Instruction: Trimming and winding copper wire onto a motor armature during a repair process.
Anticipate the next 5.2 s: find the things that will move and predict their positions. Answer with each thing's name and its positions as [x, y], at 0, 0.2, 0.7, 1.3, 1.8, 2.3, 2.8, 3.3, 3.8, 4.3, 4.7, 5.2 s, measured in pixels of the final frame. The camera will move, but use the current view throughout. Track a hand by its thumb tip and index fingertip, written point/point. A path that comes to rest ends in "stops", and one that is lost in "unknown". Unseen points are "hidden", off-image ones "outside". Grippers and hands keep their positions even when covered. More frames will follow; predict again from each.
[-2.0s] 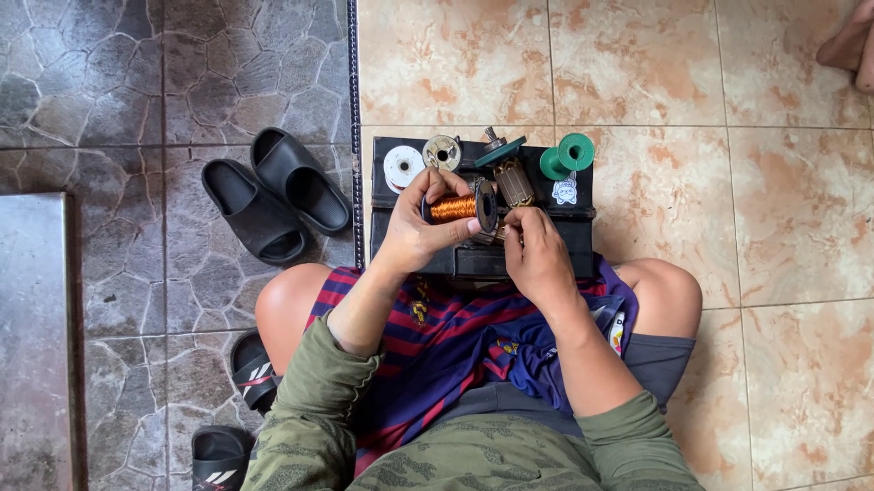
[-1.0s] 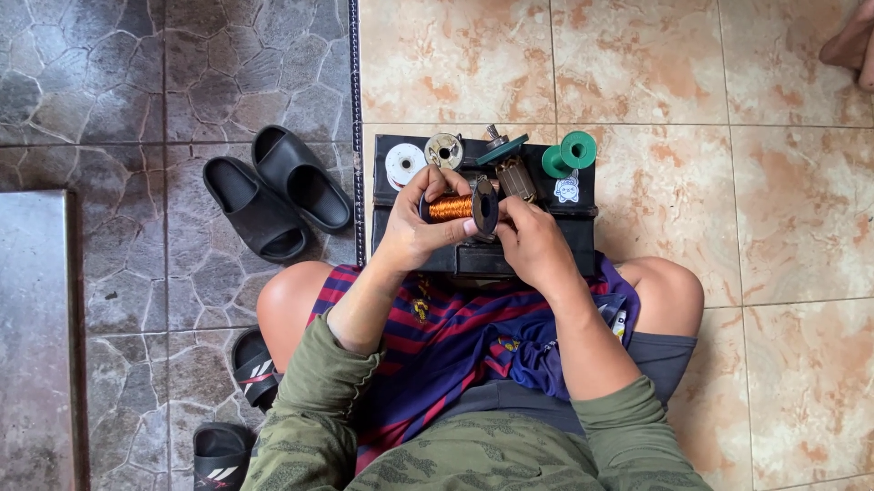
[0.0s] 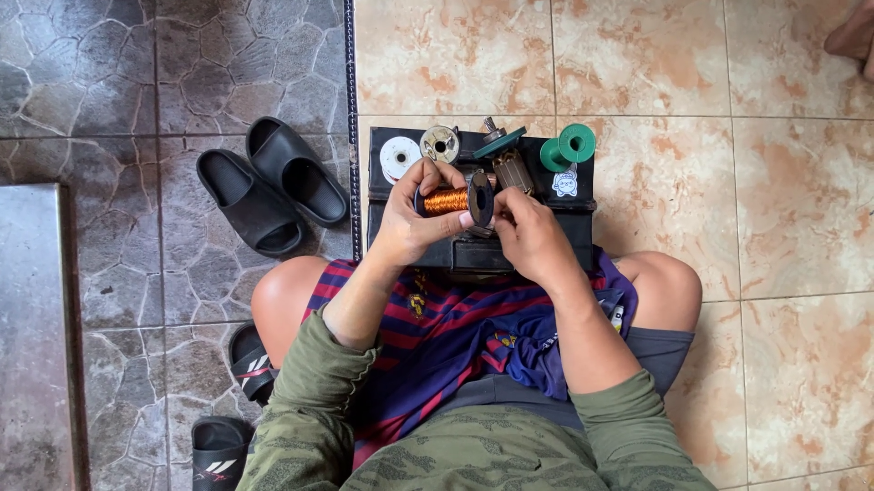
blue spool of copper wire: [452, 200] [452, 199] [416, 201] [459, 244] [468, 253] [469, 264] [476, 274] [478, 288] [463, 278] [454, 272] [467, 289] [487, 297]
left hand: [474, 217]/[425, 195] [475, 216]/[424, 196] [426, 200]/[386, 207] [476, 244]/[433, 244] [468, 261]/[446, 256] [473, 280]/[457, 263] [479, 279]/[463, 263] [477, 269]/[472, 271] [456, 262]/[454, 268] [439, 255]/[438, 266] [460, 270]/[458, 280] [481, 277]/[478, 283]
right hand: [497, 221]/[494, 214] [481, 208]/[476, 214] [496, 265]/[498, 262] [512, 262]/[506, 254] [500, 265]/[499, 269] [488, 273]/[489, 273] [484, 254]/[479, 255] [480, 253]/[470, 252] [479, 256]/[469, 254] [471, 255]/[462, 242] [475, 265]/[465, 248] [489, 262]/[483, 250]

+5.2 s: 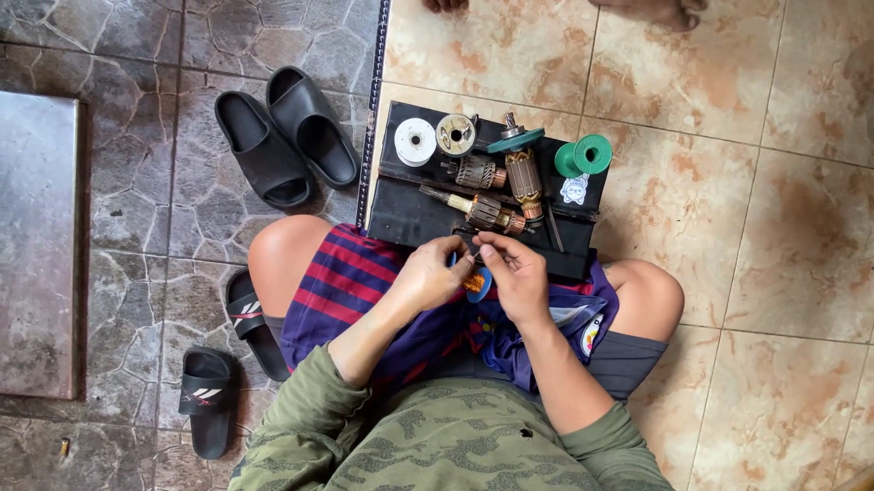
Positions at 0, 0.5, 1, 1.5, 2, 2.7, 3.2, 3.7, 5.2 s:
blue spool of copper wire: [472, 281] [492, 295] [486, 300] [468, 317] [465, 331] stops
left hand: [471, 260]/[467, 265] [493, 275]/[490, 280] [485, 279]/[482, 286] [471, 297]/[466, 300] [471, 309]/[465, 312] stops
right hand: [482, 246]/[479, 233] [506, 240]/[501, 243] [490, 224]/[481, 225] [485, 227]/[475, 231] [522, 220]/[508, 228] [509, 229]/[504, 232] [473, 221]/[470, 224] [548, 233]/[541, 241] [532, 221]/[534, 239]

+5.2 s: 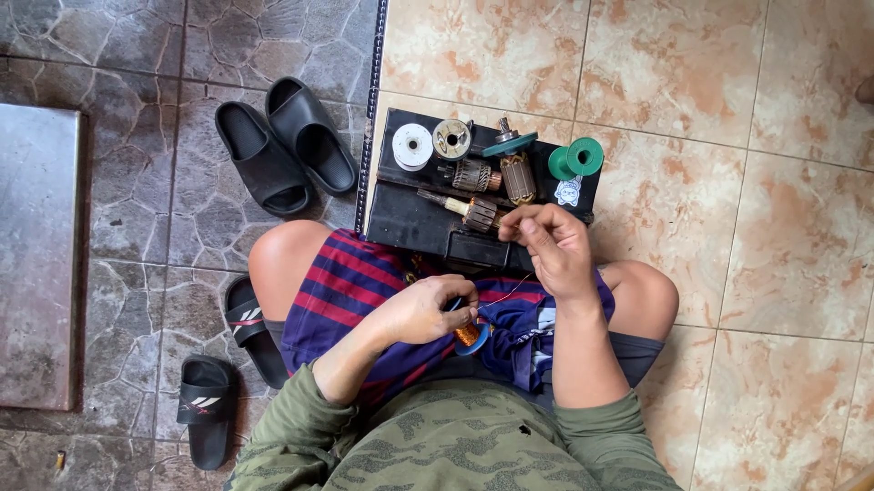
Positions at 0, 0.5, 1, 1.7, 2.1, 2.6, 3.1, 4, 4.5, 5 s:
blue spool of copper wire: [467, 331] [462, 350] [461, 349] [462, 348] [460, 347] [460, 345] [460, 343] [473, 358] [463, 272] [473, 259]
left hand: [472, 312]/[464, 316] [474, 334]/[463, 333] [471, 333]/[462, 332] [474, 332]/[465, 332] [472, 330]/[464, 330] [471, 329]/[465, 329] [470, 325]/[462, 326] [480, 346]/[478, 336] [461, 269]/[449, 272] [461, 280]/[454, 258]
right hand: [526, 220]/[529, 238] [488, 230]/[484, 214] [468, 216]/[467, 213] [492, 233]/[493, 229] [499, 228]/[505, 226] [477, 216]/[486, 221] [504, 249]/[509, 246] [480, 347]/[477, 299] [486, 332]/[490, 323] [490, 307]/[487, 307]

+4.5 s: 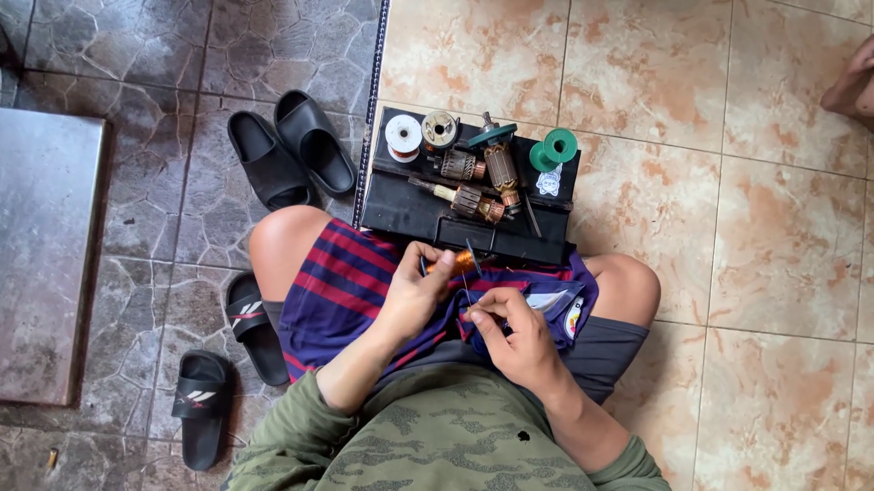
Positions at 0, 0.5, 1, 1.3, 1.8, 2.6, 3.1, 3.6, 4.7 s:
blue spool of copper wire: [452, 262] [460, 243] [459, 174] [454, 224] [449, 203] [446, 179] [433, 162] [439, 162] [448, 176]
left hand: [450, 258]/[439, 264] [449, 264]/[442, 243] [445, 188]/[441, 161] [437, 235]/[447, 212] [433, 202]/[440, 185] [457, 196]/[423, 173] [441, 173]/[409, 162] [446, 175]/[413, 164] [454, 190]/[422, 174]
right hand: [475, 313]/[478, 304] [476, 283]/[473, 283] [469, 234]/[460, 239] [477, 216]/[474, 219] [468, 181]/[467, 183] [454, 195]/[457, 191] [454, 200]/[456, 190] [468, 212]/[467, 207] [487, 207]/[489, 208]

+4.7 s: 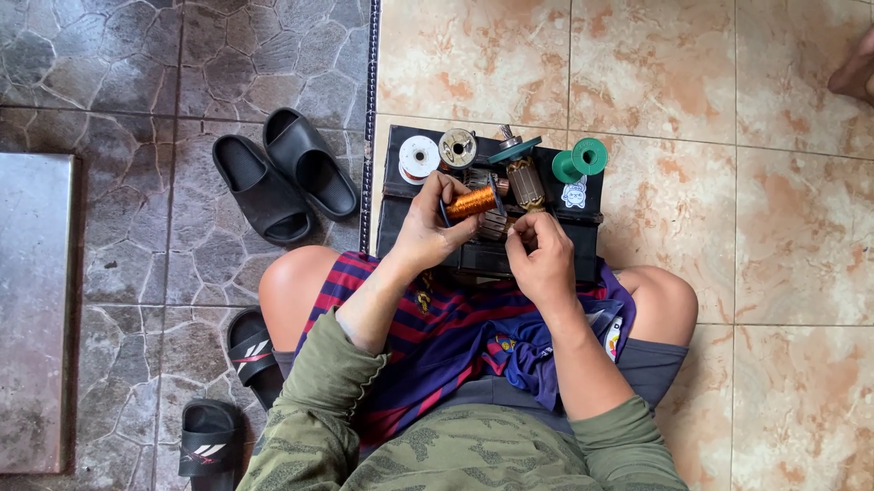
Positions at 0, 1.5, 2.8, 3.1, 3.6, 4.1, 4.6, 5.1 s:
blue spool of copper wire: [471, 203] [452, 189] [455, 192] [454, 191] [455, 191] [450, 188] [438, 178] [441, 183]
left hand: [478, 217]/[444, 203] [465, 200]/[426, 191] [467, 202]/[429, 193] [469, 203]/[429, 195] [469, 202]/[429, 194] [464, 198]/[426, 191] [453, 189]/[413, 186] [457, 192]/[417, 190]
right hand: [511, 231]/[514, 232] [496, 238]/[495, 237] [503, 241]/[504, 239] [507, 230]/[506, 229] [508, 239]/[507, 241] [517, 257]/[520, 264] [509, 245]/[511, 241] [503, 229]/[504, 228]

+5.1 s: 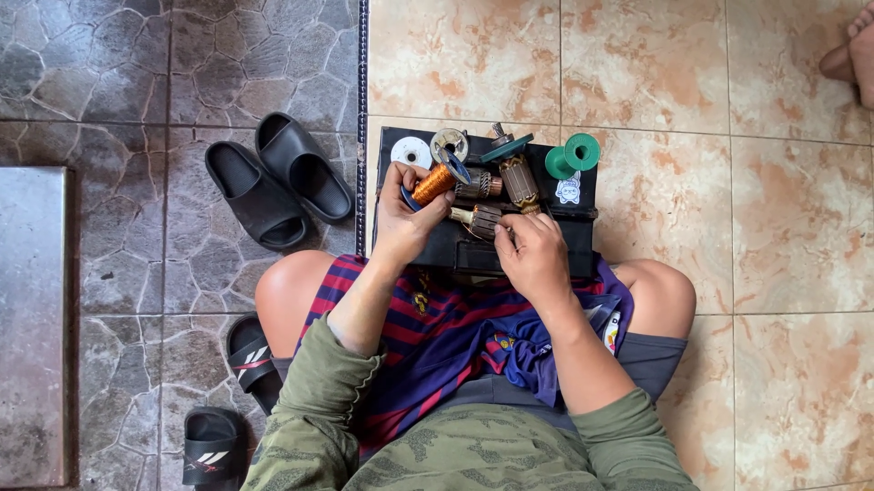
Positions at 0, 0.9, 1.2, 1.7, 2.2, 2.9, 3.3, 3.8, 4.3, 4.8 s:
blue spool of copper wire: [433, 183] [433, 182] [437, 185] [436, 184] [436, 187] [323, 216] [485, 343] [538, 410] [476, 283] [485, 250]
left hand: [450, 192]/[410, 191] [451, 191]/[410, 192] [450, 194]/[411, 191] [450, 193]/[412, 192] [452, 193]/[411, 191] [354, 239]/[295, 229] [498, 362]/[449, 348] [520, 412]/[513, 391] [466, 278]/[457, 277] [489, 244]/[484, 227]
right hand: [498, 227]/[499, 226] [493, 251]/[496, 252] [496, 249]/[494, 249] [486, 254]/[483, 251] [519, 241]/[519, 238] [516, 253]/[519, 249] [510, 380]/[504, 296] [537, 348]/[544, 362] [512, 295]/[510, 297] [513, 223]/[510, 232]

